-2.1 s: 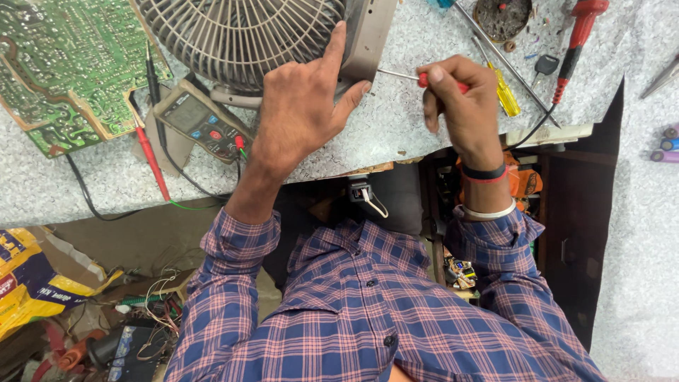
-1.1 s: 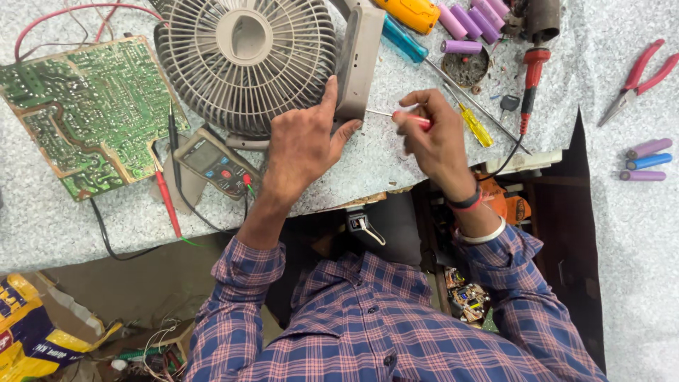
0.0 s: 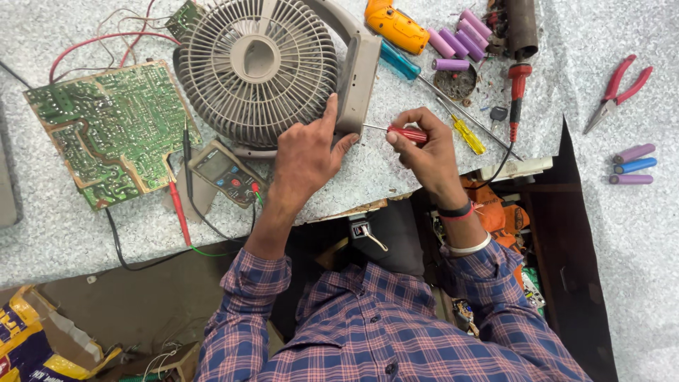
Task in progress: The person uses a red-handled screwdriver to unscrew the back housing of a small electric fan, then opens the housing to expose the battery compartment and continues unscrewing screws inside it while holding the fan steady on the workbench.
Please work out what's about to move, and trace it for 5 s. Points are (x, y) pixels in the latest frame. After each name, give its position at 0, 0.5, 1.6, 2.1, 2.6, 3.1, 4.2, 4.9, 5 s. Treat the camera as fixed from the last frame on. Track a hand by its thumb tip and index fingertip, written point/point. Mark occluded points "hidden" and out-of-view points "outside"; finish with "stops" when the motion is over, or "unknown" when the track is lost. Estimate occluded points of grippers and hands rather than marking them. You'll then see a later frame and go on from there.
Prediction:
red-handled screwdriver: (393, 131) (392, 133) (392, 132) (391, 133) (391, 132) (432, 116) (406, 107) (398, 103) (394, 106)
left hand: (356, 141)/(330, 95) (356, 140)/(332, 94) (355, 140)/(331, 96) (355, 140)/(332, 94) (354, 141)/(330, 97) (338, 162)/(323, 109) (370, 73)/(382, 74) (376, 85)/(382, 85) (378, 84)/(384, 84)
right hand: (390, 136)/(397, 131) (396, 121)/(393, 135) (395, 123)/(390, 130) (394, 137)/(395, 129) (392, 124)/(390, 130) (435, 118)/(436, 111) (408, 108)/(404, 109) (398, 104)/(398, 99) (397, 101)/(393, 109)

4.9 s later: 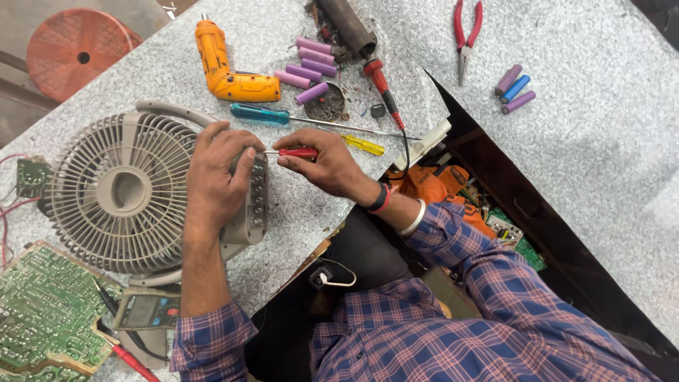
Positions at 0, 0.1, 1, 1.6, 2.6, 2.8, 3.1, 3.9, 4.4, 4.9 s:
small grey electric fan: (154, 191) (152, 191) (153, 191) (151, 189) (149, 190) (153, 185) (150, 185) (161, 181) (160, 180) (157, 177)
red-handled screwdriver: (282, 153) (284, 154) (285, 145) (285, 142) (304, 140) (307, 142) (310, 141) (300, 130) (291, 134) (296, 138)
left hand: (251, 151)/(258, 146) (252, 150)/(259, 145) (253, 143)/(260, 136) (240, 144)/(254, 133) (261, 155)/(235, 121) (274, 165)/(230, 137) (263, 152)/(236, 138) (220, 119)/(196, 107) (232, 132)/(210, 107) (241, 143)/(221, 112)
right hand: (281, 156)/(281, 148) (282, 149)/(286, 156) (286, 144)/(292, 141) (281, 143)/(289, 139) (301, 136)/(304, 133) (303, 136)/(305, 134) (304, 137)/(308, 132) (302, 128)/(300, 126) (292, 134)/(290, 127) (296, 131)/(289, 150)

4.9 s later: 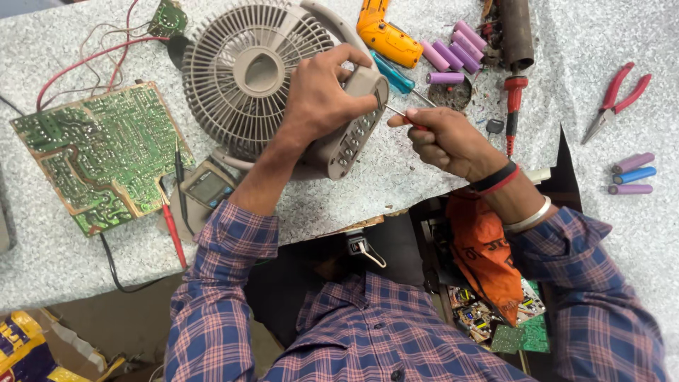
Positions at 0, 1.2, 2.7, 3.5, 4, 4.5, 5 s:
small grey electric fan: (282, 87) (271, 87) (272, 89) (275, 96) (276, 109) (276, 121) (275, 123)
red-handled screwdriver: (408, 118) (403, 102) (403, 107) (408, 112) (410, 123) (397, 157) (389, 155)
left hand: (368, 96)/(365, 59) (365, 89)/(358, 55) (369, 92)/(359, 57) (367, 71)/(337, 41) (347, 184)/(326, 130) (357, 161)/(339, 110) (356, 156)/(337, 109)
right hand: (413, 111)/(395, 125) (407, 112)/(409, 100) (402, 105)/(409, 99) (413, 120)/(416, 114) (413, 120)/(415, 120) (401, 156)/(402, 152) (390, 159)/(391, 151)

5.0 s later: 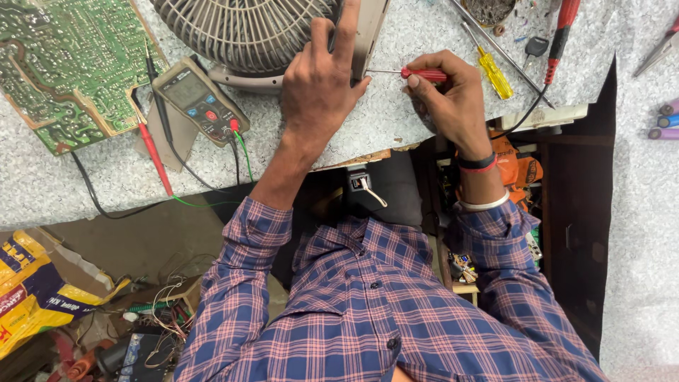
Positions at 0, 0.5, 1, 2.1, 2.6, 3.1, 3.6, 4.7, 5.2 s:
small grey electric fan: (271, 19) (266, 17) (265, 13) (270, 10) (270, 8) (263, 17) (256, 11) (248, 0) outside
red-handled screwdriver: (407, 73) (402, 56) hidden (408, 36) hidden hidden hidden outside outside
left hand: (367, 75)/(350, 0) (370, 66)/outside (372, 69)/outside (351, 60)/(350, 2) (351, 65)/outside (359, 60)/outside (361, 67)/(363, 4) (364, 68)/outside (357, 55)/outside
right hand: (408, 78)/(410, 69) (378, 74)/(377, 64) (372, 68)/(390, 69) (362, 92)/(363, 76) (364, 86)/(373, 70) (383, 63)/(383, 52) (428, 32)/(429, 20) (385, 25)/(384, 14) (465, 16)/outside

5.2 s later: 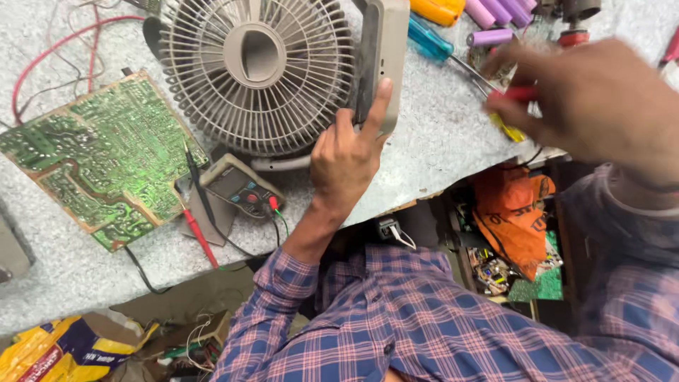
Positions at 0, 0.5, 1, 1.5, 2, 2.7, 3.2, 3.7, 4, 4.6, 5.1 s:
small grey electric fan: (281, 64) (288, 73) (291, 84) (287, 79) (286, 99) (286, 104) stops
red-handled screwdriver: (499, 94) (478, 58) (422, 117) (418, 122) (427, 134) (426, 129) (416, 129) (429, 122) (426, 113) (423, 120) (413, 119)
left hand: (385, 130)/(388, 86) (402, 101)/(394, 61) (413, 92)/(371, 51) (407, 97)/(356, 58) (406, 96)/(357, 61) (405, 94)/(359, 64) (407, 87)/(362, 69) (407, 87)/(362, 70) (410, 86)/(360, 66) (409, 90)/(359, 59) (411, 90)/(359, 60)
right hand: (492, 109)/(497, 84) (477, 58)/(480, 35) (415, 116)/(424, 85) (413, 118)/(419, 88) (420, 134)/(421, 107) (422, 129)/(421, 104) (414, 125)/(421, 98) (428, 123)/(419, 93) (419, 112)/(417, 87) (418, 111)/(421, 98) (416, 118)/(423, 103)

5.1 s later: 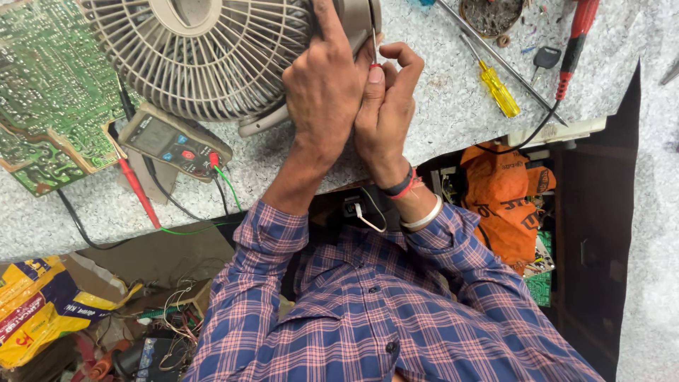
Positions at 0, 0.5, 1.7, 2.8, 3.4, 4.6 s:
small grey electric fan: (221, 34) (219, 26) (208, 47) (258, 56) (231, 52) (206, 56)
red-handled screwdriver: (376, 68) (396, 72) (448, 41) (412, 26) (380, 25) (419, 4)
left hand: (378, 33)/outside (373, 38)/outside (343, 84)/(280, 7) (270, 154)/(245, 71) (132, 104)/(159, 14) (273, 145)/(140, 87)
right hand: (378, 67)/(389, 49) (395, 71)/(397, 52) (449, 50)/(450, 36) (397, 53)/outside (346, 105)/outside (391, 40)/outside

